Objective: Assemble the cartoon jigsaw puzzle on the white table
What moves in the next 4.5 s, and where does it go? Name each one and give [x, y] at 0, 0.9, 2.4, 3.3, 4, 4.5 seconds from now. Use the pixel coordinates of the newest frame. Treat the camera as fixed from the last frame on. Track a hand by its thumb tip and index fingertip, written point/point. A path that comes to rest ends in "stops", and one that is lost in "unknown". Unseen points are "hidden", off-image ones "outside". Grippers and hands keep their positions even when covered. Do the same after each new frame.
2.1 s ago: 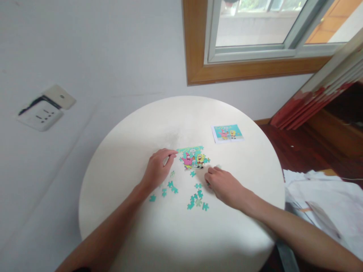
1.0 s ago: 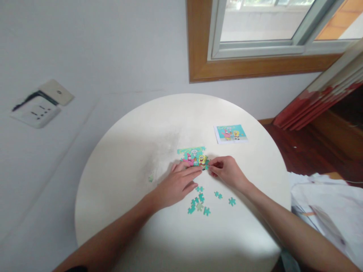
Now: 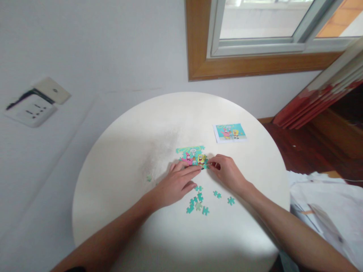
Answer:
pale green jigsaw piece: [221, 169] [221, 169] [221, 169] [221, 169] [206, 164] [205, 164]
left hand: [196, 185]/[204, 173] [196, 185]/[204, 173] [169, 153]/[175, 151] [172, 156]/[178, 154] [173, 156]/[178, 155] [175, 158]/[181, 158]
right hand: [211, 166]/[207, 167] [213, 168]/[209, 168] [197, 199]/[198, 203] [225, 171]/[223, 170] [210, 166]/[209, 169] [207, 166]/[208, 168]

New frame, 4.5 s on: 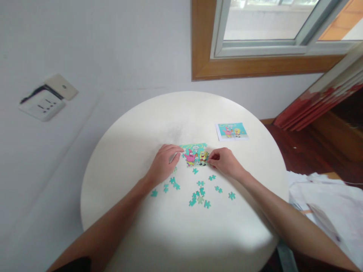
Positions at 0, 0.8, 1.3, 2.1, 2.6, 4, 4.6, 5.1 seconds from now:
pale green jigsaw piece: [208, 160] [211, 158] [211, 160] [207, 161] [218, 165] [219, 168] stops
yellow-green jigsaw piece: [200, 200] [200, 200] [200, 200] [200, 200] [200, 200] [200, 200] [203, 194] [207, 158]
left hand: [179, 153]/[184, 153] [182, 156]/[187, 156] [182, 156]/[188, 157] [199, 179]/[205, 168] [195, 173]/[202, 170] [176, 150]/[181, 152] [190, 164]/[196, 162] [198, 178]/[205, 168]
right hand: [209, 162]/[210, 164] [212, 155]/[212, 158] [212, 158]/[208, 155] [209, 162]/[207, 164] [221, 167]/[219, 167] [204, 204]/[205, 201] [211, 194]/[206, 199] [210, 162]/[207, 165]

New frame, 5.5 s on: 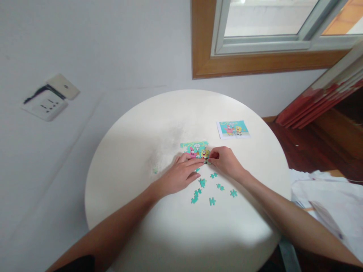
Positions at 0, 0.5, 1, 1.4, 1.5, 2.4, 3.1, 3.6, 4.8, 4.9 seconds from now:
left hand: [200, 176]/[206, 166] [200, 176]/[206, 166] [196, 168]/[203, 158] [181, 151]/[186, 148] [179, 149]/[183, 146] [182, 153]/[187, 151] [183, 154]/[188, 153] [171, 146]/[175, 145] [176, 171]/[180, 169] [175, 171]/[179, 169]
right hand: [210, 160]/[209, 161] [210, 159]/[209, 162] [219, 161]/[209, 161] [224, 153]/[214, 153] [222, 156]/[211, 156] [227, 163]/[222, 161] [225, 168]/[221, 168] [225, 170]/[223, 169] [226, 151]/[226, 156] [225, 151]/[224, 156]

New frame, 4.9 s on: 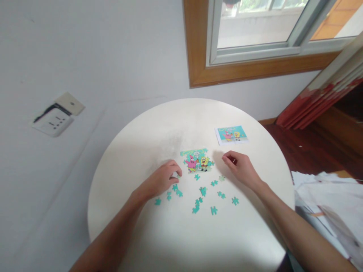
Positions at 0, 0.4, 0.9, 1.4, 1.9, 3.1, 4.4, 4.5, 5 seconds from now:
pale green jigsaw piece: [176, 177] [178, 177] [188, 173] [199, 181] [213, 167] stops
left hand: [176, 180]/[180, 178] [177, 180]/[180, 177] [189, 175]/[188, 175] [200, 181]/[198, 182] [195, 175]/[201, 172] [196, 178]/[201, 171] [155, 174]/[157, 172] [155, 179]/[158, 177] [162, 190]/[166, 187]
right hand: [224, 158]/[224, 163] [223, 160]/[223, 165] [214, 170]/[211, 169] [205, 190]/[198, 191] [217, 169]/[212, 171] [224, 168]/[212, 171] [218, 163]/[217, 161] [218, 162]/[217, 161] [230, 150]/[229, 153]

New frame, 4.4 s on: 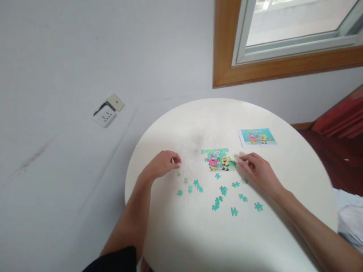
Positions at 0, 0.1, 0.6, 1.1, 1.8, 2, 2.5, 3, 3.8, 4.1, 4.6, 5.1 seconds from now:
pale green jigsaw piece: [244, 181] [244, 181] [244, 181] [243, 180] [225, 166] [219, 168] [218, 170] [229, 154] [223, 157] [223, 157] [227, 153] [226, 153]
left hand: [178, 166]/[179, 165] [178, 171]/[180, 169] [183, 181]/[187, 179] [191, 174]/[192, 171] [216, 171]/[218, 163] [218, 175]/[219, 171] [216, 174]/[218, 175] [205, 167]/[206, 169] [207, 170]/[208, 171] [206, 168]/[209, 169] [199, 163]/[208, 164] [182, 170]/[186, 171]
right hand: [240, 163]/[239, 161] [241, 162]/[239, 162] [255, 151]/[253, 154] [246, 182]/[244, 179] [228, 171]/[231, 170] [220, 169]/[224, 170] [217, 171]/[220, 173] [230, 156]/[229, 160] [227, 162]/[222, 163] [228, 162]/[220, 163] [233, 158]/[224, 157] [238, 154]/[230, 153]

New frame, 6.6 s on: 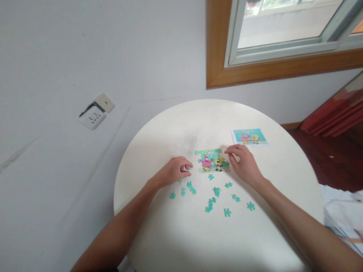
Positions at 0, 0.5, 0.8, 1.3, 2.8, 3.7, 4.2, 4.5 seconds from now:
light green jigsaw piece: [188, 170] [189, 169] [192, 170] [198, 169] [199, 169] hidden hidden hidden
pale green jigsaw piece: [180, 181] [180, 181] hidden hidden [181, 180] [201, 175] [201, 170] [200, 168]
left hand: [190, 174]/[192, 169] [189, 173]/[191, 169] [191, 174]/[192, 170] [194, 173]/[194, 169] [182, 179]/[182, 177] [200, 175]/[201, 177] [203, 171]/[205, 170] [199, 170]/[203, 169]
right hand: [231, 155]/[224, 155] [230, 155]/[223, 155] [230, 155]/[224, 155] [234, 152]/[228, 151] [233, 153]/[227, 153] [213, 171]/[211, 172] [225, 166]/[220, 164] [234, 166]/[233, 166]

